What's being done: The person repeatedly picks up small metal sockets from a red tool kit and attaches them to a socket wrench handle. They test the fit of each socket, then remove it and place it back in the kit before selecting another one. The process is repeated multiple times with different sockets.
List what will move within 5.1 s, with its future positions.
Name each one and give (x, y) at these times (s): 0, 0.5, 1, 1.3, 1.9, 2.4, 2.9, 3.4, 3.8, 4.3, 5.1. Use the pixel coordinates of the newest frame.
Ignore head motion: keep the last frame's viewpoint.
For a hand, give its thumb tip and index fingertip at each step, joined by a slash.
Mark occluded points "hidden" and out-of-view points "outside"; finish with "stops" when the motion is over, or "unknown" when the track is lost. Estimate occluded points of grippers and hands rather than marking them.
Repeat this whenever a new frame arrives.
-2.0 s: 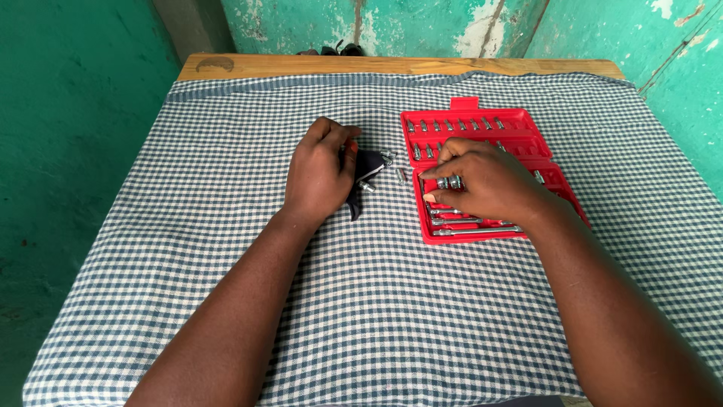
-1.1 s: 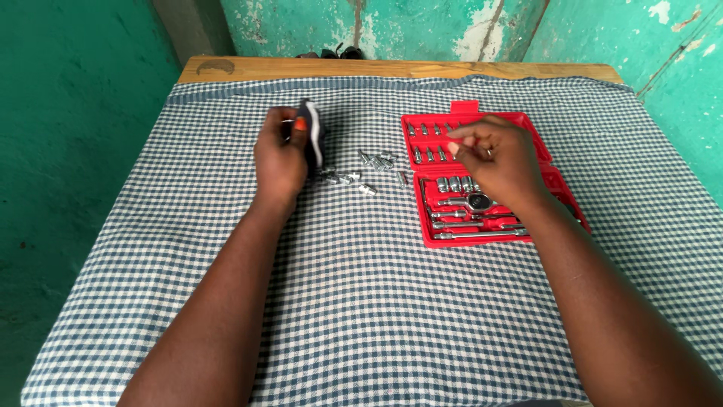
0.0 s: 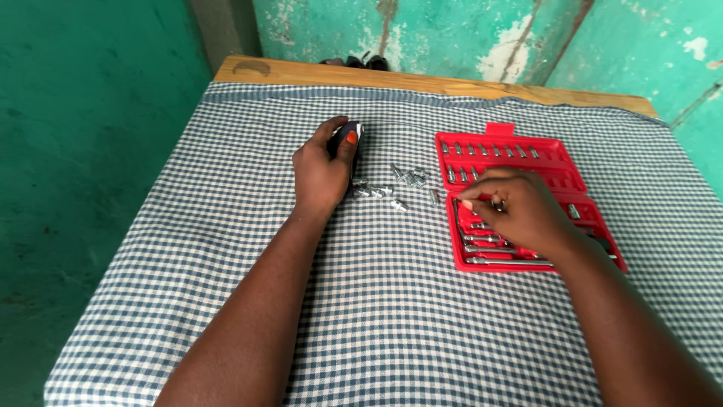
navy cloth with white stripe: (348, 140) (369, 145) (381, 150) (398, 156) (441, 181) (444, 191) (458, 195) (452, 192) (456, 196) stops
small chrome socket: (435, 197) (435, 197) (443, 194) (442, 190) (469, 184) hidden hidden hidden hidden (463, 184) (466, 180)
left hand: (351, 137)/(345, 121) (371, 153)/(367, 129) (375, 160)/(375, 137) (392, 167)/(394, 142) (441, 182)/(444, 163) (447, 190)/(449, 177) (450, 193)/(455, 186) stops
right hand: (470, 207)/(458, 195) (466, 191)/(464, 178) (446, 205)/(437, 187) (436, 200)/(421, 177) (478, 190)/(476, 177) (464, 191)/(458, 175) (465, 178)/(468, 190) (462, 189)/(459, 189) (463, 182)/(461, 197) (466, 193)/(460, 181) (469, 189)/(460, 188)

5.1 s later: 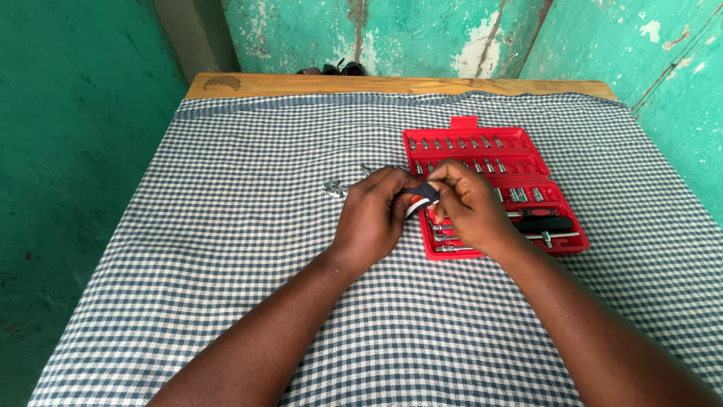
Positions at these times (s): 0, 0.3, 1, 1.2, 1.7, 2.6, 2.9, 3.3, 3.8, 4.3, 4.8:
navy cloth with white stripe: (420, 197) (415, 195) (411, 189) (412, 192) (419, 196) (417, 195) (409, 192) (418, 196) (406, 187) stops
left hand: (412, 194)/(417, 187) (411, 194)/(413, 186) (411, 190)/(412, 176) (409, 190)/(413, 180) (415, 197)/(418, 185) (416, 196)/(417, 187) (409, 192)/(410, 185) (416, 198)/(417, 188) (405, 188)/(404, 181) stops
right hand: (435, 186)/(426, 186) (434, 180)/(430, 165) (430, 190)/(426, 172) (429, 190)/(423, 175) (428, 175)/(428, 201) (430, 178)/(431, 200) (429, 190)/(421, 179) (429, 179)/(427, 202) (429, 189)/(422, 178) (425, 193)/(422, 189) (425, 184)/(421, 194)

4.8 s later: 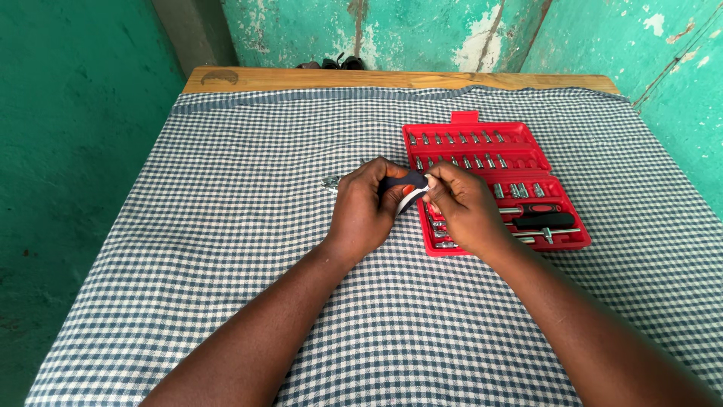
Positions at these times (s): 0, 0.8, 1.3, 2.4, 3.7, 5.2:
small chrome socket: (429, 180) (424, 176) (433, 165) hidden hidden (426, 164)
right hand: (425, 180)/(421, 190) (432, 172)/(426, 175) (434, 171)/(437, 158) (429, 182)/(422, 174) (429, 170)/(434, 204) (437, 167)/(433, 166)

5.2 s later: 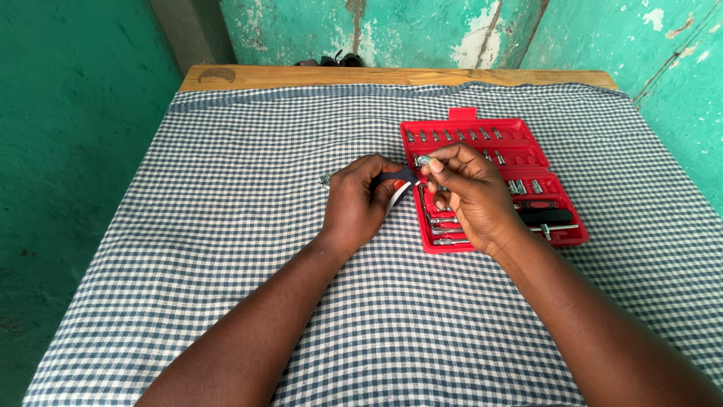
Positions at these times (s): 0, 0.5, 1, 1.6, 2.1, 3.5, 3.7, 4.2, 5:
navy cloth with white stripe: (398, 182) (397, 181) (396, 180) (396, 180) (398, 181) (399, 182) (400, 183) (401, 183) (303, 140)
small chrome socket: (424, 161) (421, 164) (420, 162) (425, 165) (544, 100) (558, 154) (551, 159) (522, 175) (507, 188)
left hand: (398, 181)/(402, 175) (394, 180)/(398, 174) (393, 179)/(397, 172) (393, 180)/(397, 172) (395, 182)/(396, 174) (400, 182)/(400, 175) (400, 182)/(401, 176) (402, 182)/(403, 177) (297, 126)/(296, 124)
right hand: (434, 164)/(430, 163) (431, 171)/(428, 158) (432, 167)/(428, 157) (436, 163)/(429, 154) (549, 100)/(547, 92) (553, 167)/(551, 149) (549, 172)/(545, 153) (519, 193)/(513, 170) (517, 163)/(517, 151)

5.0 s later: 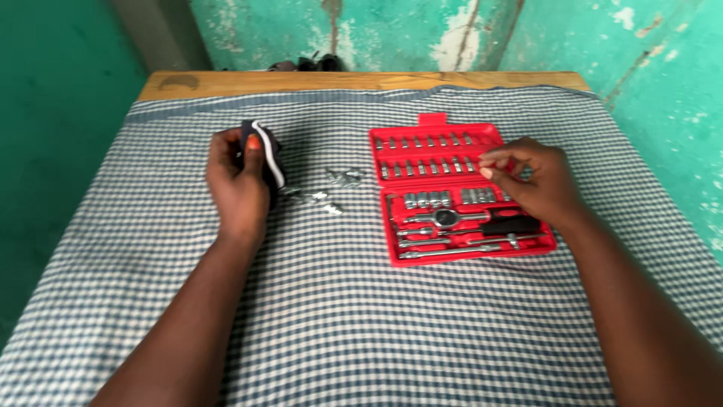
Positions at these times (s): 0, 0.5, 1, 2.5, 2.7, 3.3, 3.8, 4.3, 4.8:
navy cloth with white stripe: (263, 153) (287, 155) (290, 160) (352, 194) (353, 196) (359, 199) (364, 199) stops
chrome bit socket: (351, 177) (351, 177) (347, 188) (393, 181) (393, 183) (385, 191) hidden hidden hidden
left hand: (255, 139)/(255, 136) (279, 142)/(279, 142) (283, 147)/(287, 149) (353, 189)/(352, 178) (354, 189)/(355, 177) (358, 190)/(362, 176) (364, 195)/(364, 187) stops
right hand: (486, 173)/(486, 161) (385, 198)/(378, 182) (349, 200)/(337, 177) (402, 189)/(396, 175) (401, 189)/(397, 177) (389, 199)/(384, 185) (390, 189)/(382, 182) (386, 190)/(380, 186) (384, 194)/(380, 186)

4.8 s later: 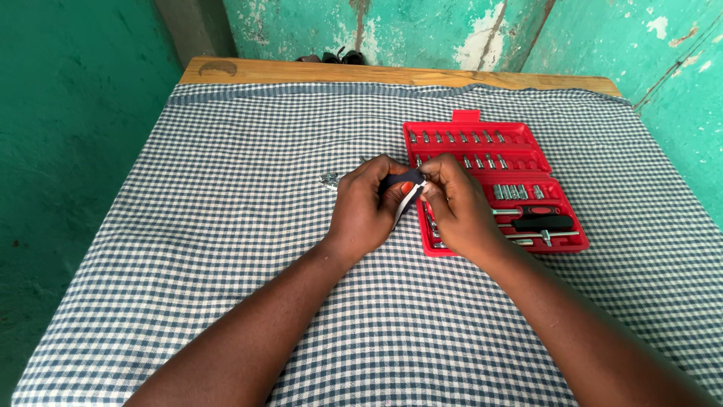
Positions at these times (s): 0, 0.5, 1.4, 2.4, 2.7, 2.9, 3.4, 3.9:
right hand: (424, 185)/(421, 176) (425, 175)/(427, 197) (424, 177)/(421, 193) (426, 186)/(422, 165) (430, 185)/(426, 163) (427, 188)/(425, 171) (428, 177)/(426, 172) (422, 177)/(419, 185)

